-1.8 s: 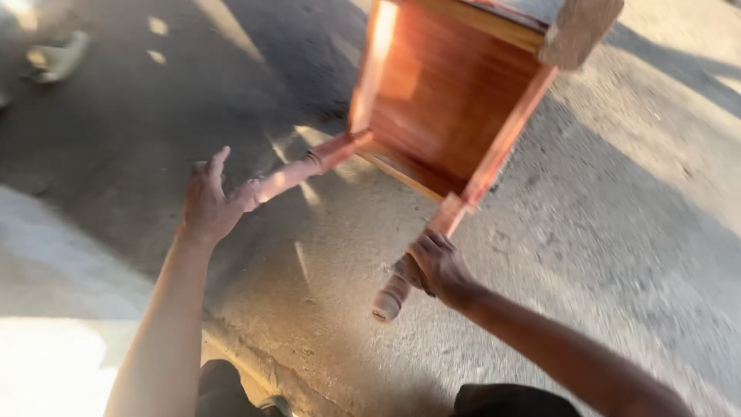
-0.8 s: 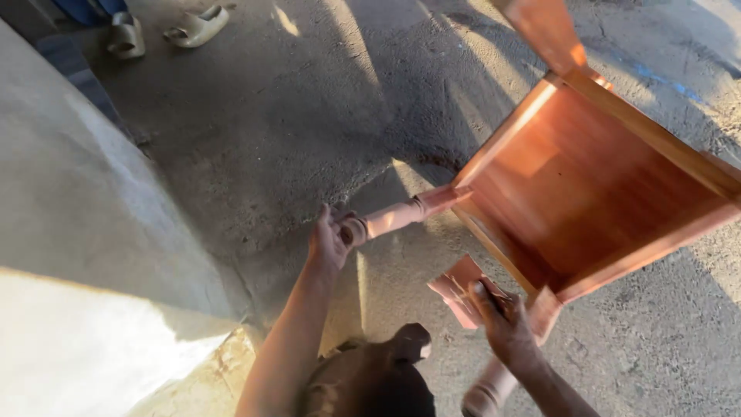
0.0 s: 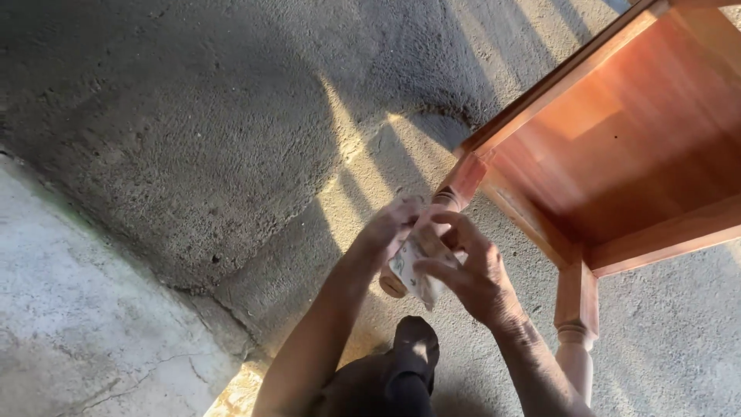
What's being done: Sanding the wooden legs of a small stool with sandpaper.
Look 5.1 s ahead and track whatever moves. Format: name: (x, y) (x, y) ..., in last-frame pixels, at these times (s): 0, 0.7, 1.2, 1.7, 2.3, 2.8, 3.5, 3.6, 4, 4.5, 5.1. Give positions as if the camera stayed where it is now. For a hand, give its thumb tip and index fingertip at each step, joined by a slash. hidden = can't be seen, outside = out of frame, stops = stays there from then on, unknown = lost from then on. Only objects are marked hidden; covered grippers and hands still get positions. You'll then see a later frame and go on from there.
folded piece of sandpaper: (419, 264) (475, 253) (432, 286) (429, 263) (468, 276) (436, 284) (441, 299) (435, 273) (436, 282) (403, 260) (386, 255)
left hand: (416, 199)/(424, 204) (397, 182)/(402, 183) (434, 210)/(465, 236) (430, 226)/(458, 244) (427, 219)/(446, 234) (428, 224)/(456, 242) (425, 218)/(458, 234) (427, 224)/(456, 233) (423, 226)/(458, 239) (429, 239)/(458, 253) (416, 263)/(433, 262)
right hand: (413, 267)/(422, 228) (462, 267)/(455, 261) (419, 280)/(423, 272) (410, 266)/(424, 262) (459, 272)/(452, 269) (419, 280)/(433, 276) (438, 280)/(446, 274) (427, 271)/(434, 266) (415, 274)/(427, 274) (400, 263)/(403, 255) (388, 257)/(397, 250)

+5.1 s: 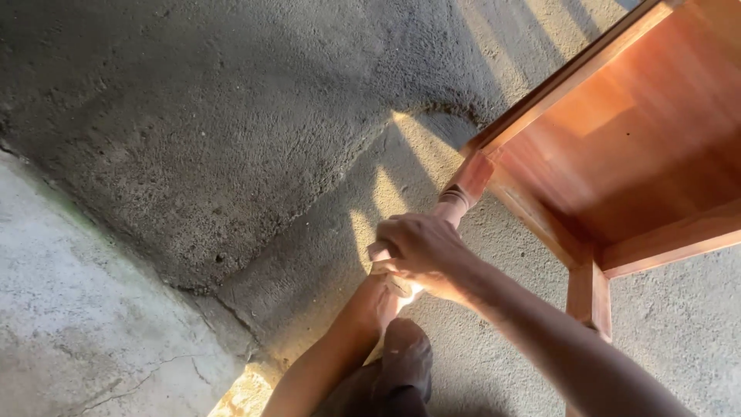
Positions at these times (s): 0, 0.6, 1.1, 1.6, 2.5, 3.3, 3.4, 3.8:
folded piece of sandpaper: (381, 254) (377, 258) (450, 247) (412, 262) (396, 261) (389, 250) (388, 255) (405, 259)
left hand: (412, 261)/(429, 259) (403, 290)/(421, 277) (413, 234)/(437, 242) (422, 266)/(435, 267) (420, 234)/(405, 235) (428, 249)/(432, 246) (429, 244)/(431, 240) (432, 247)/(432, 246)
right hand: (383, 256)/(393, 248) (390, 249)/(388, 254) (442, 253)/(437, 248) (413, 254)/(401, 252) (392, 256)/(398, 256) (392, 251)/(402, 250) (388, 250)/(399, 253) (393, 253)/(402, 253)

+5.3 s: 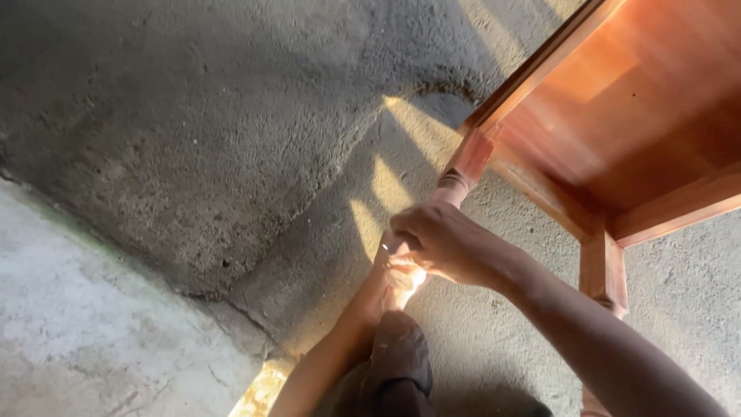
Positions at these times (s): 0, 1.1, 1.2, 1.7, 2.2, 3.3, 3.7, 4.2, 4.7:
reddish wooden stool: (616, 127) (651, 143) (646, 148) (639, 135) (631, 139) (627, 131) (629, 133) (621, 145) (628, 129)
folded piece of sandpaper: (395, 242) (441, 268) (430, 261) (422, 271) (423, 269) (459, 250) (421, 276) (400, 267) (388, 251)
left hand: (364, 220)/(388, 210) (367, 221)/(373, 201) (365, 223)/(371, 204) (359, 225)/(371, 205) (358, 227)/(367, 210) (357, 229)/(374, 215) (354, 225)/(374, 212) (350, 232)/(379, 217) (355, 239)/(375, 224)
right hand: (398, 257)/(394, 257) (432, 264)/(432, 261) (420, 259)/(426, 257) (411, 274)/(419, 270) (411, 267)/(415, 261) (446, 256)/(444, 252) (412, 273)/(426, 264) (403, 273)/(406, 255) (397, 260)/(403, 254)

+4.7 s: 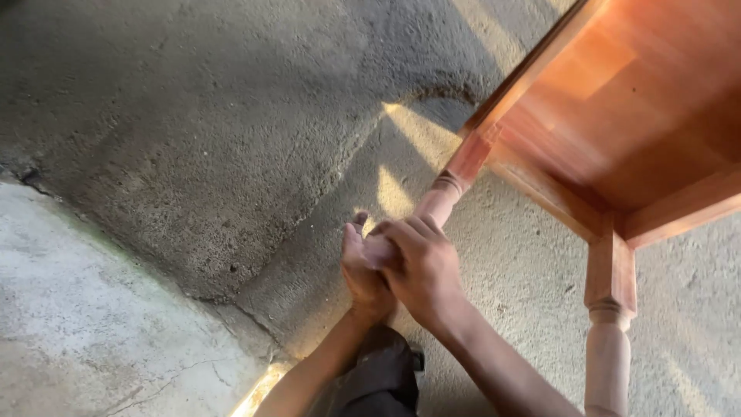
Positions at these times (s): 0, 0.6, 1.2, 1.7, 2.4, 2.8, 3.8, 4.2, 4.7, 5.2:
reddish wooden stool: (616, 127) (616, 131) (611, 130) (605, 125) (611, 128) (615, 129) (612, 133) (606, 135) (598, 128) (612, 130)
folded piece of sandpaper: (379, 250) (411, 256) (457, 264) (399, 235) (413, 253) (426, 262) (420, 226) (397, 243) (413, 245) (423, 255)
left hand: (349, 240)/(371, 226) (343, 227)/(367, 215) (348, 225)/(369, 217) (346, 223)/(367, 212) stops
right hand: (388, 259)/(393, 253) (402, 252)/(404, 243) (437, 258)/(437, 262) (399, 238)/(403, 224) (405, 250)/(412, 239) (412, 254)/(430, 255) (418, 231)/(430, 225) (404, 244)/(409, 233) (403, 247)/(415, 243) (413, 252)/(424, 254)

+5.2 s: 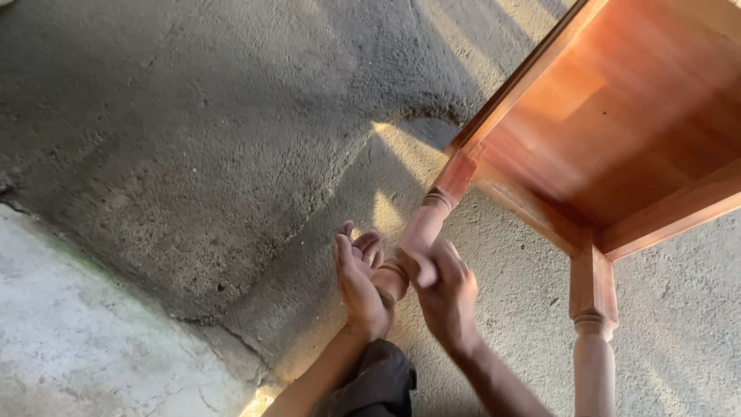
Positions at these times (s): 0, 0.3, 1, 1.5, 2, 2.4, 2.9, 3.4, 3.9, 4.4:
reddish wooden stool: (593, 145) (598, 147) (595, 155) (592, 149) (589, 146) (584, 145) (585, 152) (589, 154) (585, 158) (594, 154)
folded piece of sandpaper: (417, 265) (428, 281) (384, 258) (429, 295) (416, 265) (420, 259) (418, 264) (399, 253) (424, 275) (415, 261)
left hand: (340, 238)/(354, 222) (343, 236)/(357, 222) (367, 262)/(355, 233) (345, 236)/(356, 224) (342, 240)/(355, 224) (343, 236)/(352, 224) (343, 239)/(352, 224) (346, 243)/(354, 231) (342, 243)/(352, 228) (343, 237)/(354, 225)
right hand: (407, 263)/(417, 264) (420, 277)/(420, 278) (393, 267)/(395, 260) (417, 287)/(415, 283) (410, 263)/(415, 255) (405, 259)/(414, 255) (401, 259)/(418, 265) (405, 247)/(411, 251) (409, 268)/(419, 268) (410, 258)/(421, 257)

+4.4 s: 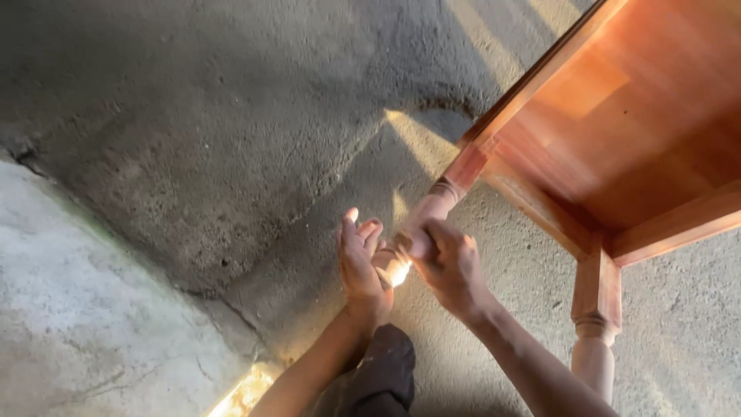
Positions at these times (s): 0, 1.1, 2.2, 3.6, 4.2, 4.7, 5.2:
reddish wooden stool: (609, 145) (612, 144) (606, 140) (608, 144) (601, 139) (593, 139) (595, 134)
folded piece of sandpaper: (415, 243) (392, 232) (397, 229) (412, 238) (408, 248) (413, 253) (401, 241)
right hand: (409, 239)/(421, 240) (395, 225)/(404, 232) (398, 229)/(405, 235) (403, 237)/(411, 236) (411, 245)/(411, 240) (408, 252)/(405, 244) (400, 246)/(400, 244)

